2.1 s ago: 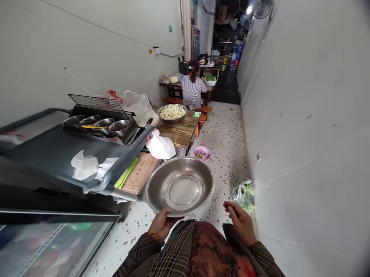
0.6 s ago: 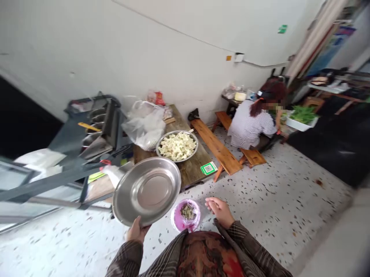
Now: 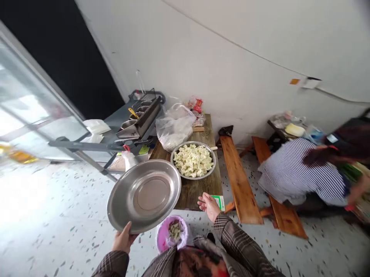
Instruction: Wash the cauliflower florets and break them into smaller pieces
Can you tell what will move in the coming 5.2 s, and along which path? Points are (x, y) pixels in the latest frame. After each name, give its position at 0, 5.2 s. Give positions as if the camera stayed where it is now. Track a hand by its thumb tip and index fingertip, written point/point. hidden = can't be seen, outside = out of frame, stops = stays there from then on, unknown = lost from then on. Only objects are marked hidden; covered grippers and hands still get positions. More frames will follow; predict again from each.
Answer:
empty steel basin: (145, 195) (179, 141)
left hand: (134, 221)/(132, 222) (206, 160)/(205, 168)

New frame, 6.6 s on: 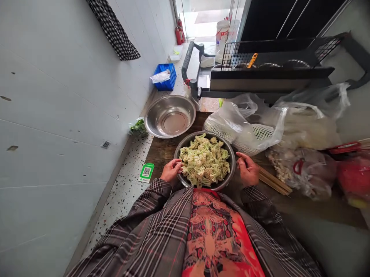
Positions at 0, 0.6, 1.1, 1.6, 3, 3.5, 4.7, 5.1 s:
left hand: (184, 164)/(183, 163) (201, 163)/(201, 161) (194, 156)/(193, 156) (193, 157)/(195, 152) (193, 155)/(194, 148) (196, 160)/(196, 155) (195, 158)/(192, 157) (196, 158)/(193, 157)
right hand: (239, 159)/(236, 154) (217, 170)/(214, 166) (215, 168)/(213, 165) (213, 171)/(211, 168) (209, 167)/(205, 162) (209, 163)/(205, 156) (203, 172)/(196, 160) (203, 172)/(196, 160)

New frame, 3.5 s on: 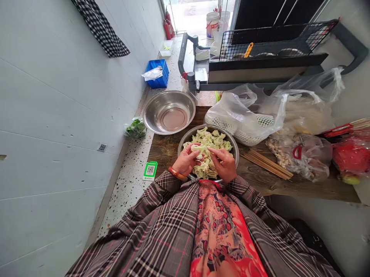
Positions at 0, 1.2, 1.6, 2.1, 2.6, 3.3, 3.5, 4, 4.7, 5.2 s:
long-stemmed cauliflower floret: (199, 148) (197, 148) (200, 148) (200, 150) (201, 152) (199, 155) (198, 154) (201, 156) (204, 158) (198, 161)
left hand: (202, 151)/(200, 147) (202, 149)/(198, 149) (203, 149)/(199, 149) (203, 152)/(201, 151) (203, 151)/(201, 154) (200, 152)/(198, 156) (199, 151)/(196, 155) (202, 154)/(199, 157) (205, 155)/(200, 159) (198, 153)/(195, 154)
right hand: (215, 154)/(210, 148) (211, 162)/(203, 152) (211, 162)/(203, 152) (210, 161)/(203, 153) (211, 163)/(204, 159) (209, 164)/(202, 158) (208, 165)/(201, 157) (210, 165)/(203, 159) (209, 160)/(206, 162) (206, 168)/(202, 166)

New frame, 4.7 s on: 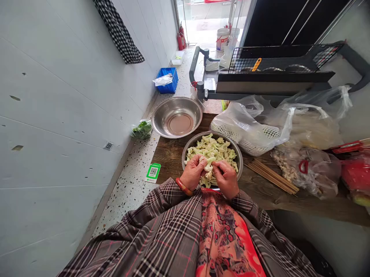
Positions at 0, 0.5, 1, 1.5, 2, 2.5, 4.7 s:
long-stemmed cauliflower floret: (208, 164) (202, 166) (209, 169) (235, 157) (223, 167) (208, 167) hidden
pale cauliflower floret: hidden hidden hidden hidden hidden (198, 149) (187, 154)
left hand: (210, 161)/(205, 164) (203, 158)/(200, 159) (212, 167)/(207, 170) (194, 162)/(193, 161) (199, 155)/(200, 151) (197, 150)/(197, 148) (182, 154)/(181, 154)
right hand: (213, 166)/(210, 168) (210, 174)/(205, 171) (211, 173)/(207, 177) (239, 163)/(235, 163) (226, 171)/(222, 172) (211, 170)/(208, 171) unknown

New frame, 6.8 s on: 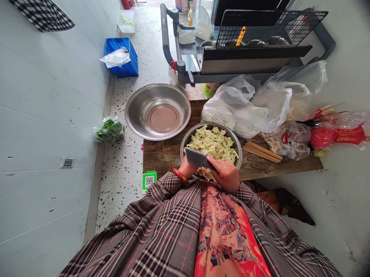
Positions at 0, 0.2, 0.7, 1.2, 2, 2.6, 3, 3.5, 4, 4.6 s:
cleaver with pale handle: (201, 161) (216, 159) (218, 145) (219, 145) (212, 157) (209, 156) (209, 156) (206, 156) (204, 157) (202, 155)
pale cauliflower floret: hidden (204, 157) (205, 155) (203, 156) (194, 149) (194, 150) (195, 153) (195, 154) (195, 156) (195, 158)
left hand: (206, 156)/(203, 153) (205, 160)/(205, 159) (207, 161)/(208, 150) (205, 161)/(203, 149) (196, 150)/(199, 144) (197, 151)/(200, 148) (198, 154)/(202, 150) (199, 155)/(203, 151) (200, 158)/(203, 155) (203, 162)/(204, 160)
right hand: (211, 169)/(207, 157) (222, 167)/(218, 159) (211, 156)/(212, 154) (211, 157)/(213, 155) (215, 169)/(213, 173) (214, 168)/(209, 161) (214, 167)/(209, 167) (211, 168)/(206, 162) (208, 167)/(203, 161) (206, 166)/(203, 162)

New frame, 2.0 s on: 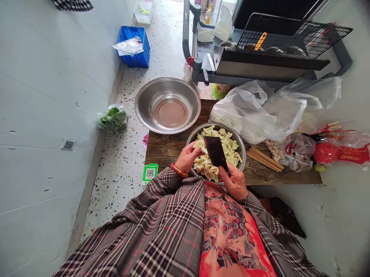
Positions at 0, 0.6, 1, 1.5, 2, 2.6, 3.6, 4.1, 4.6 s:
cleaver with pale handle: (217, 156) (215, 156) (214, 155) (212, 155) (209, 156) (207, 154) (250, 146) (238, 151) (237, 151)
pale cauliflower floret: (200, 146) (200, 148) (201, 150) (200, 151) (199, 154) (200, 156) hidden hidden hidden
left hand: (203, 147)/(205, 142) (204, 149)/(206, 147) (204, 151)/(208, 149) (205, 153)/(208, 150) (205, 156)/(208, 154) (207, 160)/(208, 159) (202, 146)/(203, 141) (210, 130)/(210, 126) (203, 132)/(206, 129)
right hand: (220, 168)/(217, 173) (219, 168)/(214, 161) (218, 167)/(213, 166) (216, 167)/(211, 161) (212, 166)/(207, 160) (210, 164)/(206, 160) (245, 153)/(241, 156) (237, 157)/(231, 161) (235, 158)/(229, 161)

